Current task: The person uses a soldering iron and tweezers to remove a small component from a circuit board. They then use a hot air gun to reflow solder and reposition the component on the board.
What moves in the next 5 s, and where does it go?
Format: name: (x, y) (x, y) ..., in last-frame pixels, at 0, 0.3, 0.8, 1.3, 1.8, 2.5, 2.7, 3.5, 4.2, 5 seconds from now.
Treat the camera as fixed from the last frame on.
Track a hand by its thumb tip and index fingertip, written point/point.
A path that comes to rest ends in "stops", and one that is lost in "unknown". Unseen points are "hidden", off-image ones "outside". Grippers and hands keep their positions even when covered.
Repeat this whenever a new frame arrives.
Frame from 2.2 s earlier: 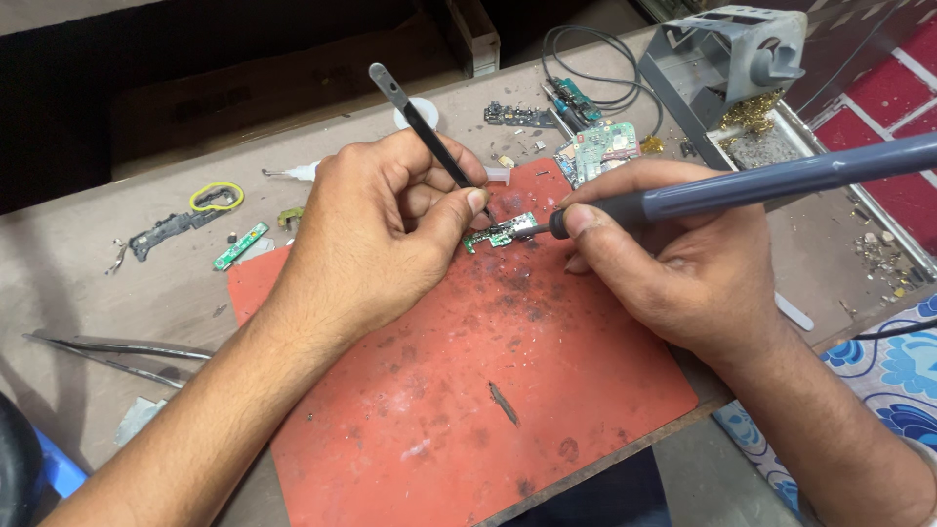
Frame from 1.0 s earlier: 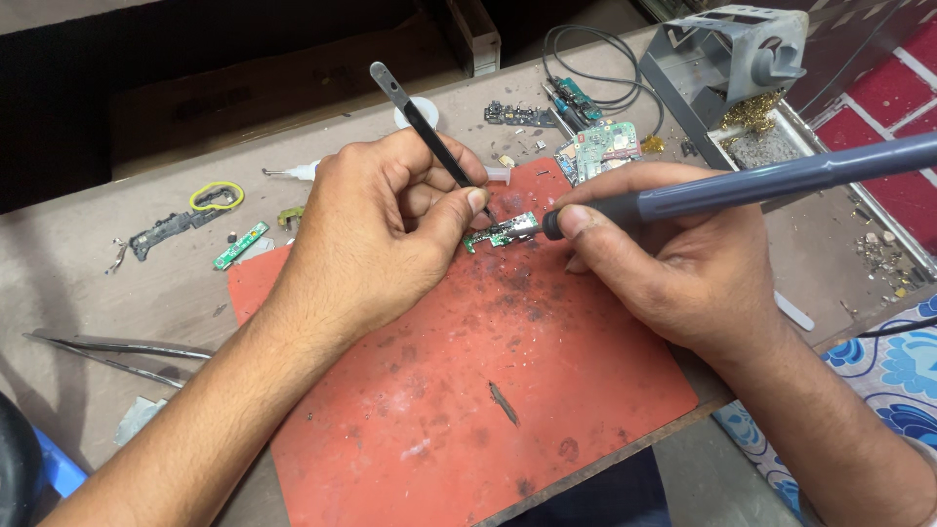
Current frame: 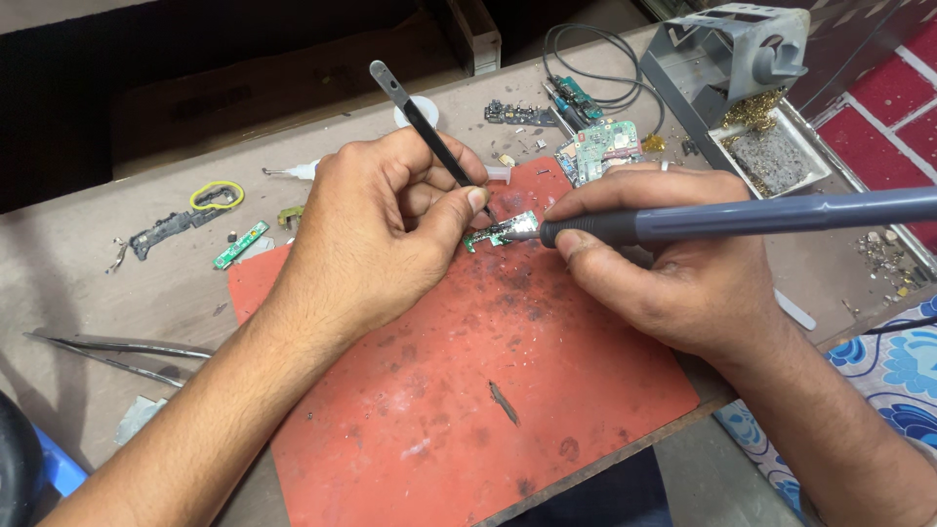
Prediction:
blue-grey soldering iron: (733, 218) (734, 206) (735, 199) (735, 197) (736, 197) (736, 196) (735, 199) (738, 195) (735, 193) (761, 184)
right hand: (573, 238)/(561, 215) (572, 231)/(565, 213) (579, 228)/(567, 211) (578, 229)/(567, 215) (579, 227)/(567, 212) (577, 227)/(566, 212) (576, 226)/(565, 215) (580, 225)/(568, 215) (578, 225)/(567, 218) (600, 202)/(589, 200)

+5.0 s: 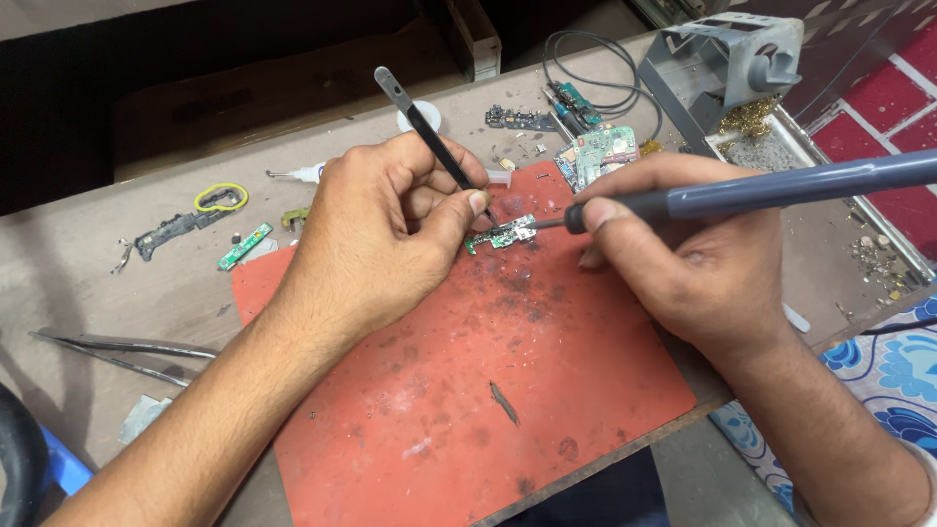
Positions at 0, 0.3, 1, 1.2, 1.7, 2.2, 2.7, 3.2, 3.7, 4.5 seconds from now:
straight metal tweezers: (435, 145) (433, 145) (510, 188) (567, 213) (589, 216) (628, 244) (543, 122) (582, 177) (605, 217) (618, 214)
blue-grey soldering iron: (756, 190) (771, 186) (811, 171) (817, 171) (841, 169) (864, 155) (846, 168) (919, 178) (922, 176) (910, 175)
small green circuit board with metal port: (502, 233) (502, 233) (502, 233) hidden hidden hidden (532, 225) (502, 226) stops
left hand: (472, 197)/(475, 196) (472, 193)/(476, 191) (518, 239)/(535, 210) (540, 275)/(528, 271) (551, 278)/(527, 284) (568, 294)/(601, 230) (543, 193)/(552, 133) (538, 176)/(558, 156) (568, 180)/(587, 187) (546, 136)/(553, 126)
right hand: (600, 206)/(590, 204) (613, 193)/(597, 190) (653, 167)/(622, 172) (663, 166)/(629, 169) (699, 149)/(663, 147) (735, 128)/(689, 133) (703, 131)/(679, 130) (802, 89)/(771, 93) (809, 89)/(783, 87) (774, 102)/(754, 92)

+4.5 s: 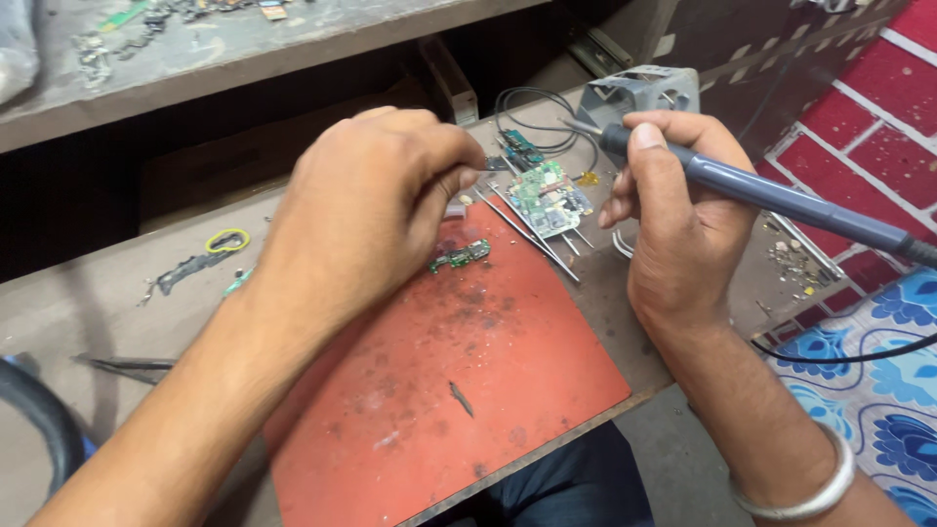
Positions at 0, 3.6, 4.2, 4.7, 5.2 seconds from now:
blue-grey soldering iron: (756, 187) hidden hidden (644, 5) (690, 127)
black hot air gun: hidden hidden hidden (305, 59) (473, 94)
left hand: (462, 173)/(467, 165) outside unknown
right hand: (645, 135)/(632, 128) outside unknown

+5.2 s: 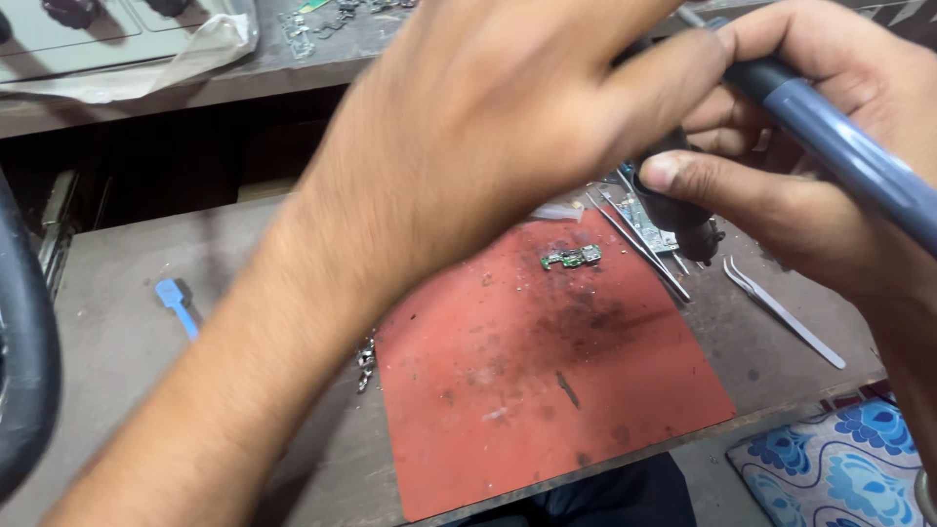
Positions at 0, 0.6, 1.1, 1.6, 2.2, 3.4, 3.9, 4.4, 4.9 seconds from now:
blue-grey soldering iron: (857, 161) (835, 146) (873, 194) (806, 268) (773, 275) (786, 270) stops
black hot air gun: (644, 110) (594, 82) (516, 101) (504, 117) (494, 121) (492, 121) (497, 127) stops
left hand: (609, 92)/(616, 63) (642, 162)/(506, 18) (544, 146)/(432, 22) (530, 161)/(422, 43) (524, 159)/(409, 48) (526, 165)/(413, 43) (536, 160)/(420, 44) (535, 164)/(423, 45) (540, 165)/(427, 47)
right hand: (657, 162)/(683, 75) (633, 117)/(672, 43) (815, 141)/(760, 114) (681, 265)/(682, 239) (657, 262)/(654, 236) (664, 259)/(659, 254) (653, 264)/(649, 258) stops

